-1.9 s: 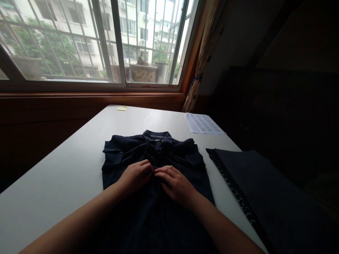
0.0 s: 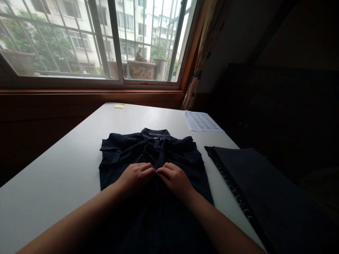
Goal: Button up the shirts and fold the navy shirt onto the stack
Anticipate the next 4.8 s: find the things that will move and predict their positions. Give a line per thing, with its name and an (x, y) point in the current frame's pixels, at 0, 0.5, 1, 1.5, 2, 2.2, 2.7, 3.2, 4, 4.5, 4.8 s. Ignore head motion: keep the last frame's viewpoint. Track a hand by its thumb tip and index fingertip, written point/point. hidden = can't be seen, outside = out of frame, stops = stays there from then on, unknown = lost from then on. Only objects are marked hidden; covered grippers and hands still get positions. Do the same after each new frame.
left hand: (152, 175)/(153, 175) (152, 177)/(156, 175) (151, 177)/(152, 172) (154, 178)/(159, 176) (154, 178)/(152, 179) (154, 178)/(150, 181) (151, 173)/(151, 175) (152, 175)/(152, 175) (146, 163)/(146, 165) stops
right hand: (159, 174)/(157, 174) (163, 177)/(160, 176) (159, 177)/(155, 176) (160, 179)/(158, 179) (161, 179)/(158, 180) (162, 179)/(158, 179) (167, 173)/(164, 174) (165, 174)/(158, 171) (174, 165)/(170, 161) (161, 188)/(153, 190) (164, 186)/(158, 188)

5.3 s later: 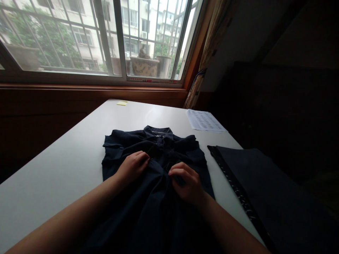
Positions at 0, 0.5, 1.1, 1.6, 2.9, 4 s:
left hand: (148, 160)/(150, 161) (160, 189)/(163, 180) (157, 178)/(159, 178) (156, 179)/(158, 179) stops
right hand: (173, 178)/(169, 176) (171, 180)/(170, 180) (172, 184)/(165, 180) (168, 180)/(164, 179) (166, 181)/(165, 183) (167, 182)/(161, 179)

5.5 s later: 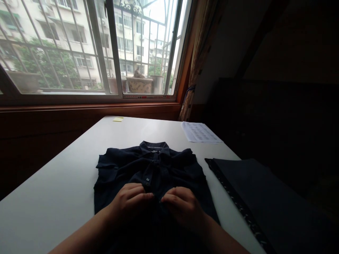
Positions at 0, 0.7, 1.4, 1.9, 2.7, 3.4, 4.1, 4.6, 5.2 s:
navy button-up shirt: (156, 203) (157, 202) (157, 202) (157, 202) (155, 207) (155, 207) (157, 213) stops
left hand: (149, 200)/(152, 198) (151, 201)/(153, 199) (151, 201)/(154, 195) (152, 200)/(155, 195) (147, 185)/(148, 182) (145, 179)/(147, 173) (160, 209)/(162, 209) (158, 203)/(156, 205) (157, 202)/(153, 203)
right hand: (167, 202)/(163, 203) (167, 201)/(164, 202) (169, 199)/(160, 198) (168, 198)/(163, 198) (179, 185)/(175, 185) (177, 183)/(173, 182) (181, 179)/(177, 180) (178, 193)/(172, 195) (164, 206)/(162, 207)

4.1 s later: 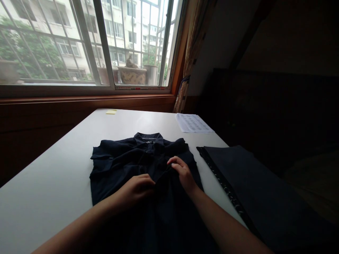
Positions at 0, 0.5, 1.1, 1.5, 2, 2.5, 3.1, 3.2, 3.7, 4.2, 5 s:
left hand: (154, 191)/(155, 191) (151, 186)/(150, 188) (150, 185)/(147, 187) (146, 179)/(142, 183) (149, 190)/(149, 186) (150, 185)/(150, 184) (150, 186)/(151, 185) (150, 187)/(151, 186) (151, 187)/(145, 185) (150, 188)/(146, 186) (149, 188)/(148, 189)
right hand: (173, 164)/(169, 165) (169, 176)/(163, 177) (157, 188)/(154, 188) (162, 183)/(159, 186) (162, 185)/(159, 186) (161, 191)/(157, 192) (159, 190)/(157, 192) (159, 187)/(156, 187) (158, 184)/(153, 186) (160, 183)/(155, 185) (161, 182)/(155, 184)

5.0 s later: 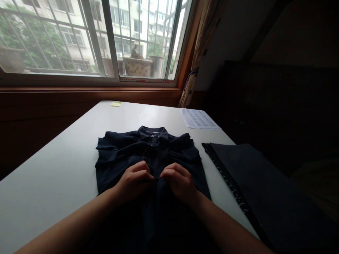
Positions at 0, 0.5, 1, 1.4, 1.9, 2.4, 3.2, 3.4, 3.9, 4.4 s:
left hand: (154, 181)/(153, 182) (152, 176)/(150, 178) (153, 177)/(150, 177) (153, 178)/(150, 177) (153, 177)/(149, 177) (152, 177)/(149, 178) (152, 177)/(148, 177) (152, 177)/(148, 176) (156, 189)/(157, 188) (156, 183)/(156, 182)
right hand: (166, 176)/(160, 178) (172, 168)/(168, 170) (171, 170)/(168, 171) (169, 172)/(166, 172) (166, 175)/(158, 175) (161, 184)/(153, 184) (160, 181)/(157, 182) (161, 181)/(157, 181) (161, 181)/(158, 179) (162, 181)/(156, 181)

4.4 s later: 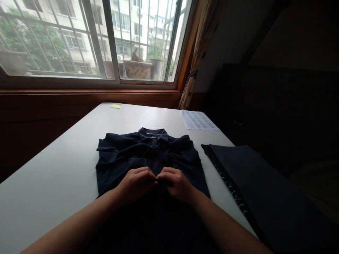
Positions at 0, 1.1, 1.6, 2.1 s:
left hand: (156, 184)/(156, 183) (145, 163)/(149, 167) (105, 153)/(105, 152) (66, 128)/(65, 124)

